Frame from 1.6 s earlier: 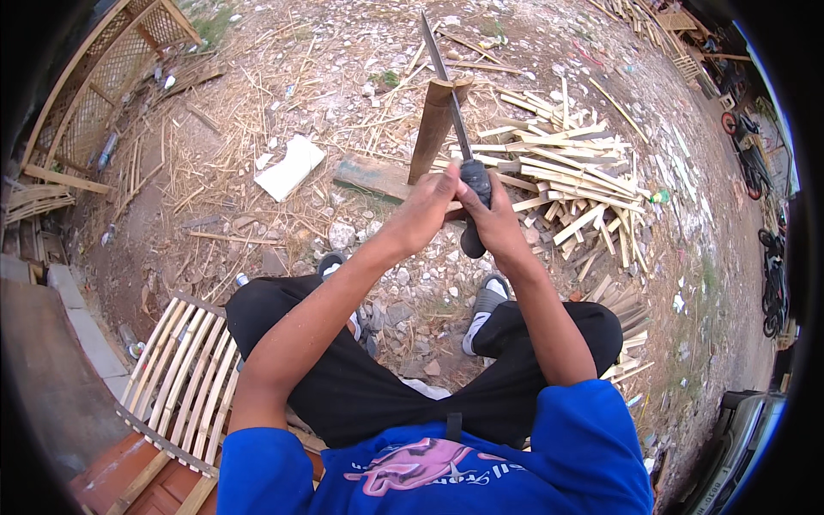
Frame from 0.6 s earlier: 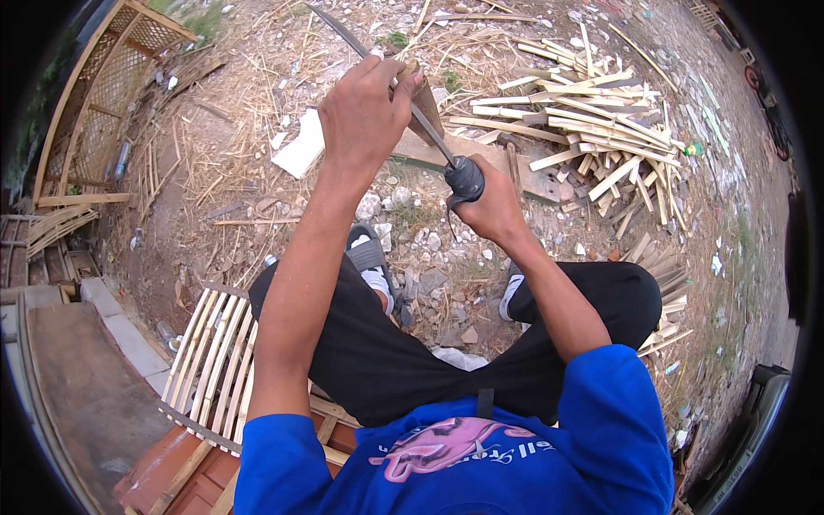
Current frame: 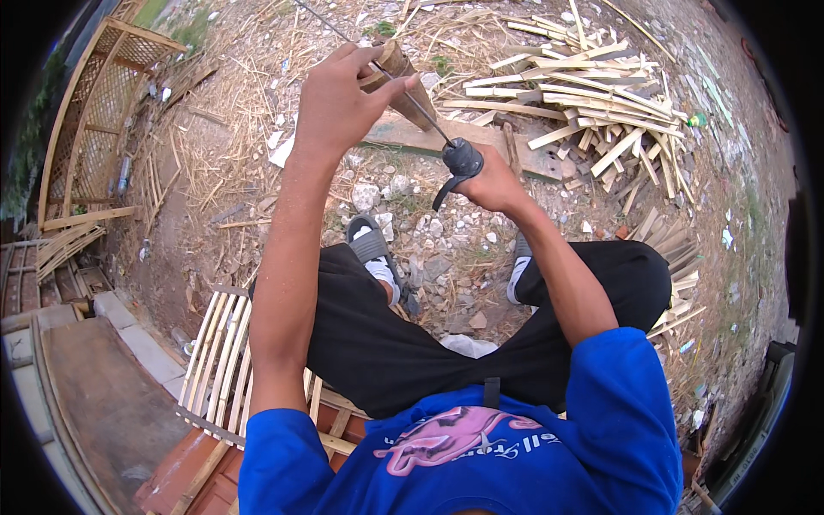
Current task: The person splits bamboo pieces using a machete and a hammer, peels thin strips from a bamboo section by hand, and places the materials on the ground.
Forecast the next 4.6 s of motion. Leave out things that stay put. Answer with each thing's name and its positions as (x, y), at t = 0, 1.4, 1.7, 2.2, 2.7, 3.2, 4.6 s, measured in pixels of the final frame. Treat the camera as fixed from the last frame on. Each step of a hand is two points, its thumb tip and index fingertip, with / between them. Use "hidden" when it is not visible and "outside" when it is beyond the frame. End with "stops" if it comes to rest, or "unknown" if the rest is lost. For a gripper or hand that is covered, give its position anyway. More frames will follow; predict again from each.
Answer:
machete with black handle: (415, 102) (408, 100) (413, 93) (403, 106) (419, 113) (416, 131) (408, 116)
wide bamboo piece: (406, 90) (407, 92) (411, 84) (410, 85) (410, 91) (406, 113) (412, 97)
left hand: (402, 72)/(378, 54) (393, 63)/(376, 44) (394, 55)/(379, 34) (384, 68)/(373, 53) (409, 89)/(400, 69) (420, 133)/(390, 89) (390, 108)/(402, 72)
right hand: (450, 184)/(450, 168) (441, 173)/(443, 159) (450, 160)/(454, 143) (442, 177)/(440, 160) (451, 188)/(459, 173) (455, 204)/(460, 186) (455, 179)/(462, 158)

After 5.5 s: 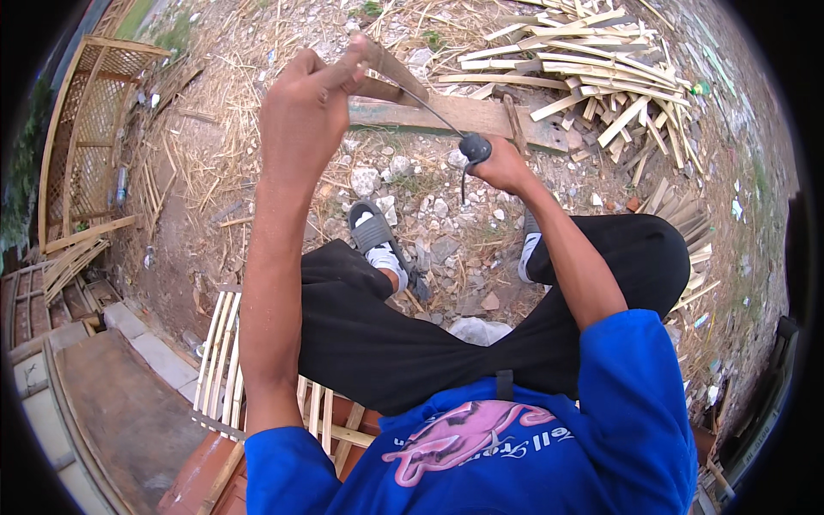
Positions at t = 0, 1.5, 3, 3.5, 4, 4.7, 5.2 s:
machete with black handle: (431, 112) (449, 130) hidden (470, 166) stops
wide bamboo piece: (386, 75) (372, 91) (447, 140) (523, 112) (619, 63) (623, 68) (623, 68)
left hand: (353, 73)/(367, 48) (320, 80)/(320, 54) (437, 259)/(462, 243) (430, 244)/(450, 201) (432, 249)/(447, 198) (448, 167)/(413, 167) (286, 111)/(265, 75)
right hand: (466, 166)/(467, 151) (484, 174)/(485, 154) (458, 92)/(414, 102) (515, 89)/(534, 86) (639, 73)/(647, 63) (538, 192)/(525, 181) (525, 191)/(520, 178)

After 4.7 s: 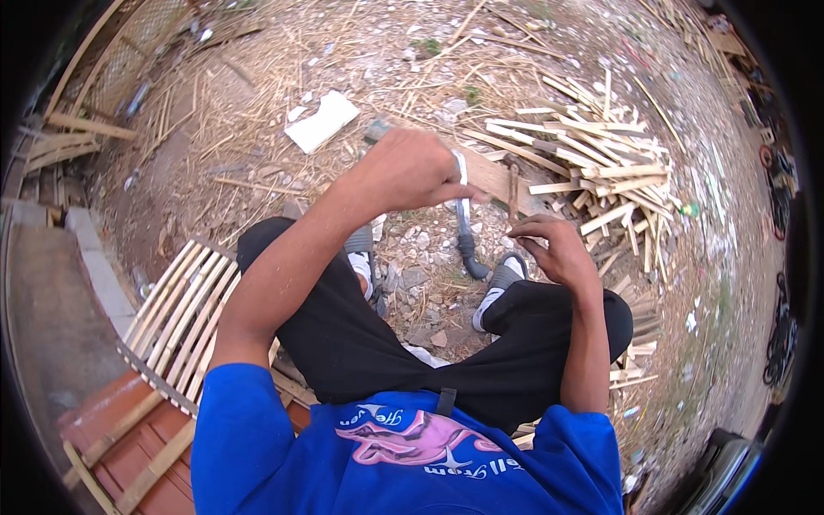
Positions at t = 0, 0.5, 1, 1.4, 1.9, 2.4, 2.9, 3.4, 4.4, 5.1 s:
left hand: (468, 194)/(438, 185) (367, 96)/(362, 59) (284, 314)/(276, 305) (296, 323)/(289, 318) (235, 256)/(239, 239) (233, 218)/(226, 195) (271, 176)/(262, 148) (250, 175)/(245, 150) (257, 198)/(253, 178) (258, 201)/(260, 186)
right hand: (525, 243)/(516, 231) (515, 238)/(513, 228) (518, 253)/(517, 219) (520, 257)/(520, 220) (522, 243)/(519, 204) (499, 221)/(495, 197) (634, 248)/(642, 226) (497, 441)/(504, 451) (491, 353)/(488, 354) (499, 342)/(495, 355)

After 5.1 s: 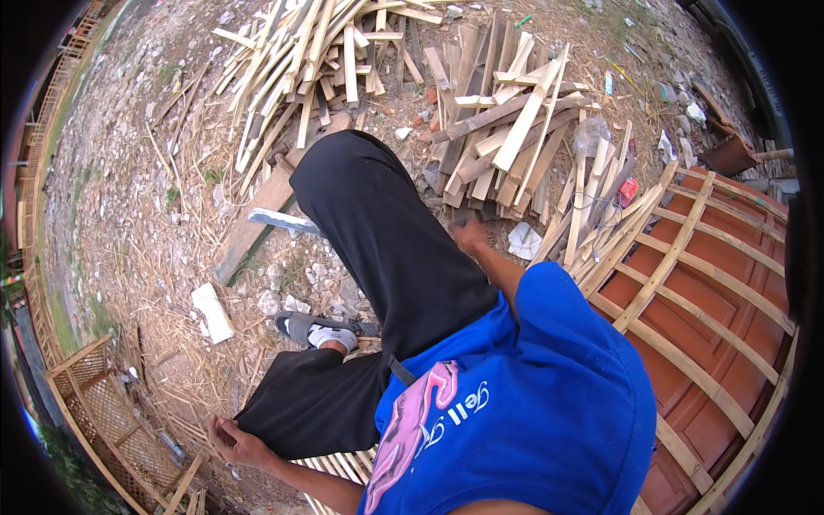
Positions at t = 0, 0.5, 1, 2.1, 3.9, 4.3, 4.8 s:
narrow brown bamboo slat: hidden hidden (434, 147) (440, 170) (181, 291) (170, 305) (163, 291)
left hand: (217, 422)/(210, 416) (225, 422)/(218, 416) (231, 416)/(225, 410) (225, 391)/(221, 387) (184, 288)/(167, 284) (153, 288)/(146, 289) (149, 281)/(143, 281)
right hand: (448, 224)/(467, 227) (413, 241)/(427, 238) (398, 232)/(403, 232) (422, 250)/(428, 244) (165, 270)/(161, 293) (339, 230)/(338, 204) (351, 236)/(345, 209)

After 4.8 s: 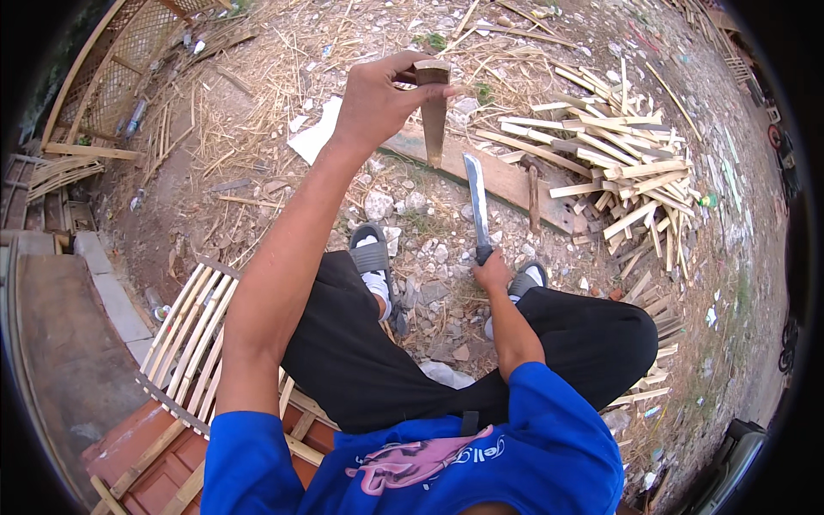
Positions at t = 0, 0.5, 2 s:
machete with black handle: (480, 216) (519, 171) (492, 131)
narrow brown bamboo slat: (434, 113) (436, 109) (459, 132)
left hand: (448, 91)/(438, 75) (459, 73)/(446, 57) (482, 105)/(475, 87)
right hand: (477, 268)/(499, 252) (493, 218)/(499, 222) (471, 238)/(487, 216)

